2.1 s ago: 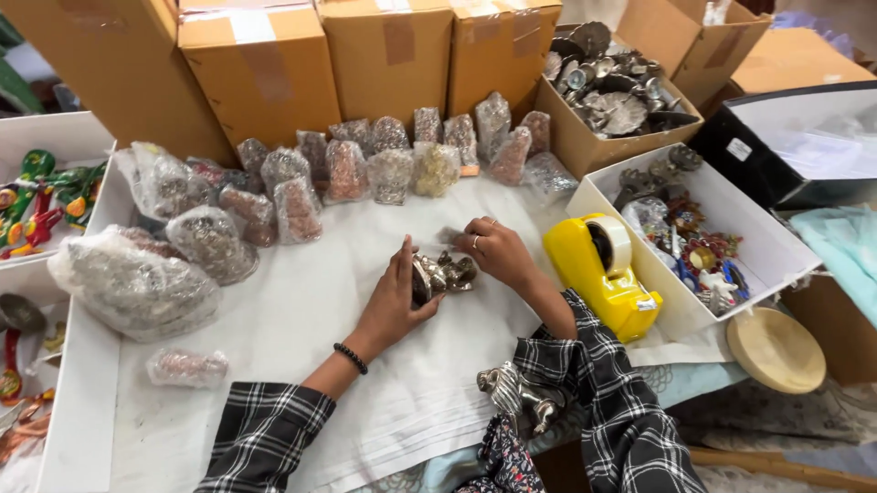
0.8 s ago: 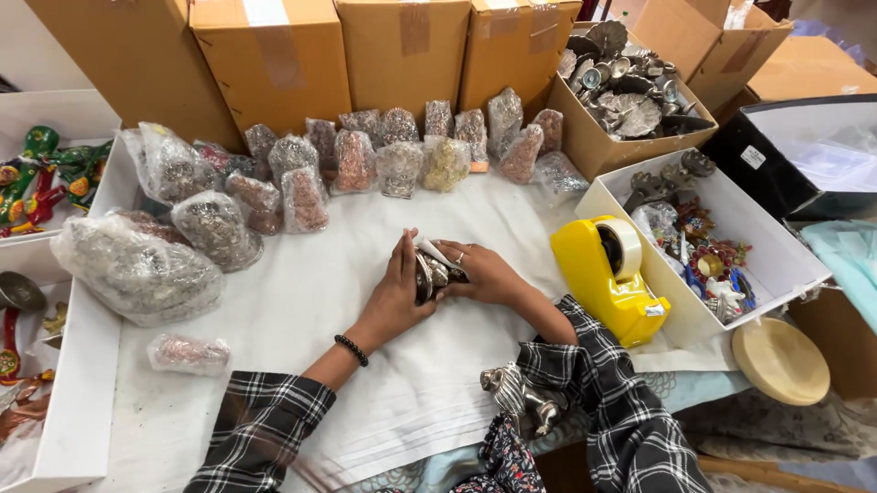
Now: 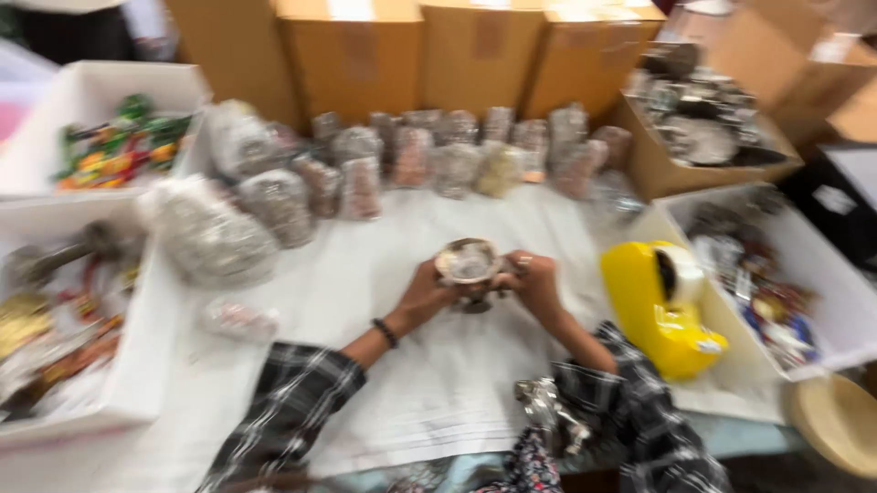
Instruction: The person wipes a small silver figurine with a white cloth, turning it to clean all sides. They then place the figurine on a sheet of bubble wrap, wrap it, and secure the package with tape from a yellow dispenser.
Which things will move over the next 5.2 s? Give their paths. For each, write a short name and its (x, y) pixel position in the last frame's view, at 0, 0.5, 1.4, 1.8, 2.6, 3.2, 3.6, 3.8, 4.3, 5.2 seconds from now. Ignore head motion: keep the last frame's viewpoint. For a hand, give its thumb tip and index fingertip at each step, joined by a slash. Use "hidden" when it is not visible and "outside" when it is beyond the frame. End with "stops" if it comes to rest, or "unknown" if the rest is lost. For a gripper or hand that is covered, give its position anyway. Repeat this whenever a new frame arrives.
small silver figurine with round base: (470, 273) (472, 287) (477, 270) (472, 265) (469, 277) (487, 281) (480, 284) (482, 283) (477, 281) (491, 297)
small white wiping cloth: (458, 279) (462, 270) (501, 255) (472, 254) (464, 261) (486, 269) (484, 285) (488, 289) (484, 272) (494, 300)
left hand: (473, 289)/(473, 263) (483, 302)/(483, 281) (486, 293)/(478, 247) (480, 284)/(464, 238) (467, 285)/(471, 246) (472, 292)/(483, 247) (467, 289)/(489, 255) (467, 289)/(490, 253) (458, 276)/(481, 251) (473, 300)/(500, 269)
right hand: (493, 274)/(503, 266) (464, 303)/(466, 258) (510, 270)/(505, 240) (478, 293)/(483, 256) (473, 300)/(479, 276) (472, 305)/(481, 286) (464, 307)/(485, 287) (467, 305)/(493, 279) (507, 306)/(514, 250) (499, 306)/(492, 289)

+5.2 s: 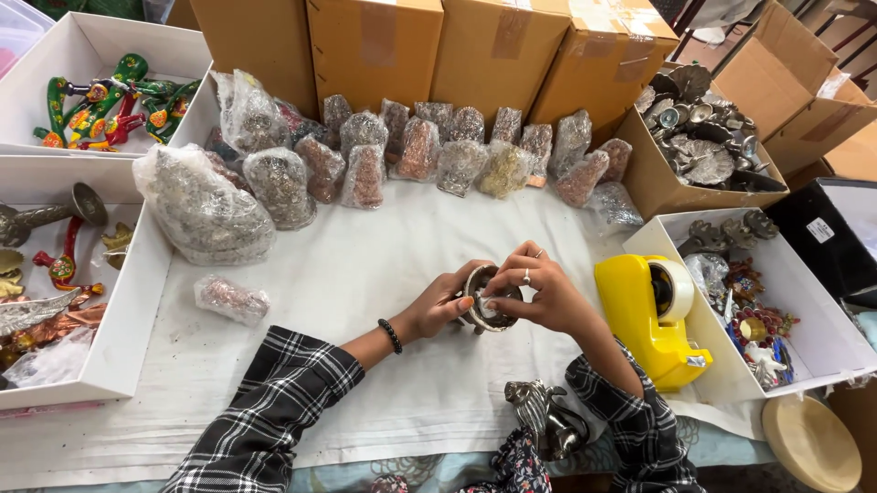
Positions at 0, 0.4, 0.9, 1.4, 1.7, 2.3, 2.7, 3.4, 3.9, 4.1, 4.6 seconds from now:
small silver figurine with round base: (486, 299) (480, 286) (475, 289) (479, 284) (480, 284) (498, 273) (496, 314) (456, 271) (472, 263) (462, 255) (453, 246)
small white wiping cloth: (489, 301) (511, 254) (478, 261) (489, 270) (506, 268) hidden hidden (463, 227) (484, 235) (472, 236) (452, 258)
left hand: (470, 300)/(496, 271) (462, 278)/(485, 257) (475, 284)/(479, 256) (473, 278)/(480, 249) (474, 276)/(475, 244) (473, 276)/(472, 239) (490, 335)/(513, 286) (464, 264)/(462, 246) (467, 261)/(464, 241) (453, 252)/(457, 236) (427, 235)/(443, 229)
right hand: (494, 308)/(488, 290) (542, 239)/(524, 236) (491, 288)/(489, 258) (476, 290)/(478, 253) (482, 281)/(501, 261) (509, 253)/(500, 246) (490, 274)/(486, 277) (458, 302)/(465, 252) (472, 294)/(475, 259) (459, 300)/(462, 261) (473, 290)/(466, 285)

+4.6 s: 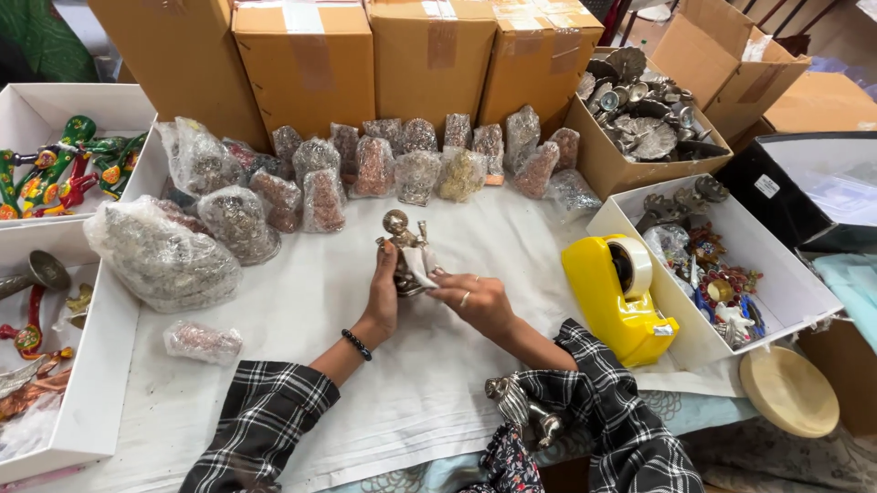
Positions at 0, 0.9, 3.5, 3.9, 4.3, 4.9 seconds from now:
small silver figurine with round base: (407, 255) (453, 240) hidden (423, 210) stops
small white wiping cloth: (418, 266) (511, 175) stops
clear bubble wrap sheet: hidden hidden (825, 73) (593, 62) (493, 135) (404, 160)
left hand: (387, 247)/(405, 239) (416, 251)/(410, 228) (551, 140)/(552, 91) (561, 89)/(542, 65) (431, 103)/(434, 96) (396, 205)/(394, 196)
right hand: (440, 294)/(432, 290) (543, 234)/(570, 193) outside (657, 142)/(653, 144) (584, 167)/(568, 175) (412, 222)/(429, 175)

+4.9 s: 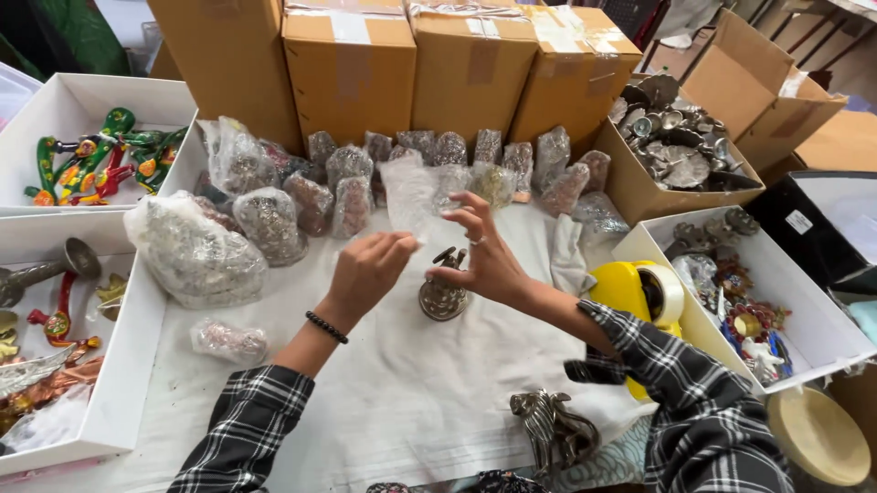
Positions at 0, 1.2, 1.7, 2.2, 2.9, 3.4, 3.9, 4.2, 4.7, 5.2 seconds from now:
small silver figurine with round base: (444, 288) (515, 239) (511, 236) (512, 224) (507, 228) (541, 216) (471, 262) (451, 282) (460, 260) (412, 269)
clear bubble wrap sheet: (418, 199) (402, 269) (443, 277) (432, 283) (393, 290) (432, 298) (420, 350) (393, 327) (393, 302) (379, 327)
left hand: (414, 251)/(412, 243) (417, 271)/(421, 268) (439, 283)/(425, 256) (392, 292)/(381, 266) (444, 325)/(449, 300) (505, 292)/(505, 288) (434, 284)/(446, 277) (388, 237)/(401, 227) (446, 337)/(436, 304) (443, 337)/(397, 276)
right hand: (435, 270)/(450, 215) (526, 232)/(490, 227) (519, 238)/(495, 226) (518, 222)/(487, 215) (510, 229)/(473, 204) (558, 200)/(522, 207) (490, 248)/(454, 256) (464, 268)/(439, 245) (479, 249)/(454, 238) (426, 284)/(401, 226)

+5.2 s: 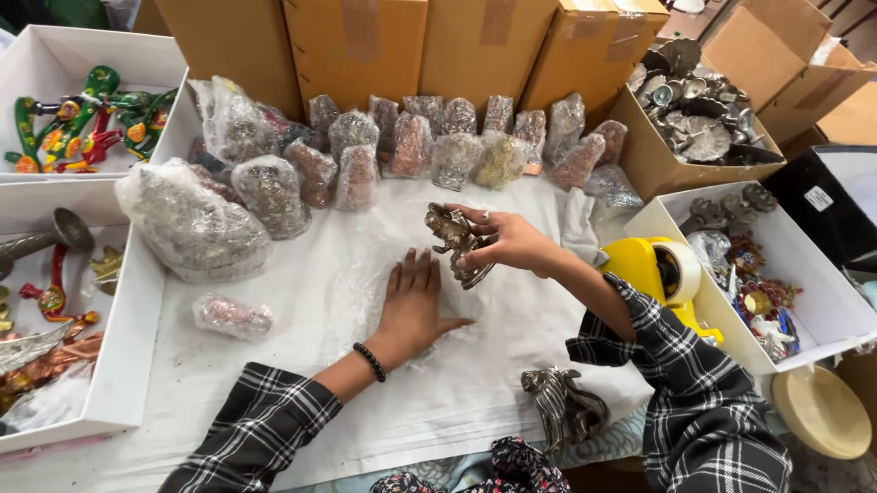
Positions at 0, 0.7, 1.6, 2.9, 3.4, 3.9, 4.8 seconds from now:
small silver figurine with round base: (459, 245) (531, 220) (487, 249) (490, 263) (489, 255) stops
clear bubble wrap sheet: (404, 301) (449, 288) (456, 303) (469, 291) (473, 273) (471, 251) (466, 247)
left hand: (466, 321)/(431, 255) (490, 278)/(488, 246) (463, 303)/(442, 230) (424, 368)/(443, 315) (431, 301)/(440, 293) (411, 211)/(432, 202) (483, 276)/(474, 238)
right hand: (466, 264)/(448, 204) (543, 220)/(532, 197) (504, 271)/(479, 241) (568, 305)/(538, 312) (541, 276)/(544, 273) (530, 222)/(533, 224) (501, 196)/(507, 165)

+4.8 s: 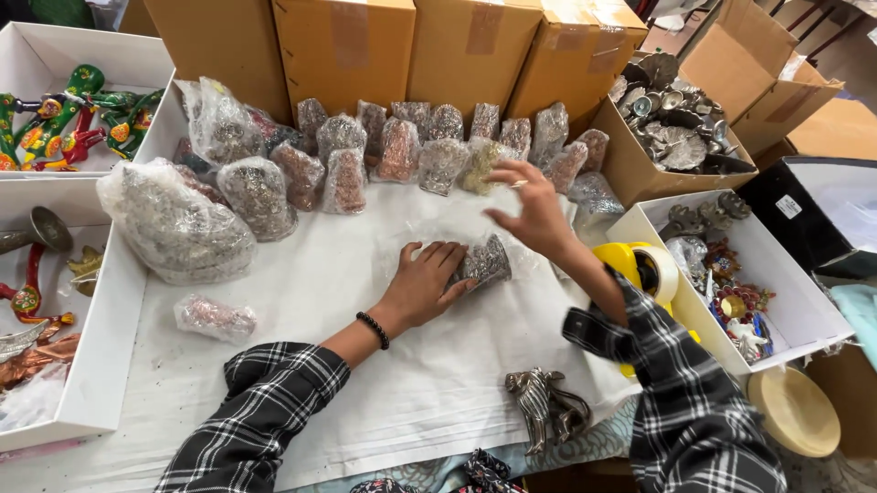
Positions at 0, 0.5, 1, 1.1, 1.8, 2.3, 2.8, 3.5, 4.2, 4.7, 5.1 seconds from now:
clear bubble wrap sheet: (452, 256) (468, 261) (471, 256) (470, 257) (466, 275) (491, 270) (490, 264) (496, 261) (479, 267) (485, 258) (479, 258)
left hand: (469, 284)/(461, 247) (452, 252)/(456, 247) (469, 247)/(456, 199) (469, 239)/(467, 191) (455, 293)/(459, 293) (482, 291)/(496, 279) (478, 291)/(491, 272) (477, 291)/(491, 271) (472, 291)/(486, 271) (474, 287)/(487, 263) (477, 288)/(486, 263)
right hand: (488, 207)/(493, 177) (461, 232)/(440, 188) (466, 225)/(473, 205) (475, 232)/(480, 218) (504, 277)/(492, 275) (526, 304)/(517, 292) (709, 354)/(708, 325) (697, 344)/(719, 326) (670, 362)/(689, 360) (492, 289)/(502, 266) (484, 273)/(506, 252)

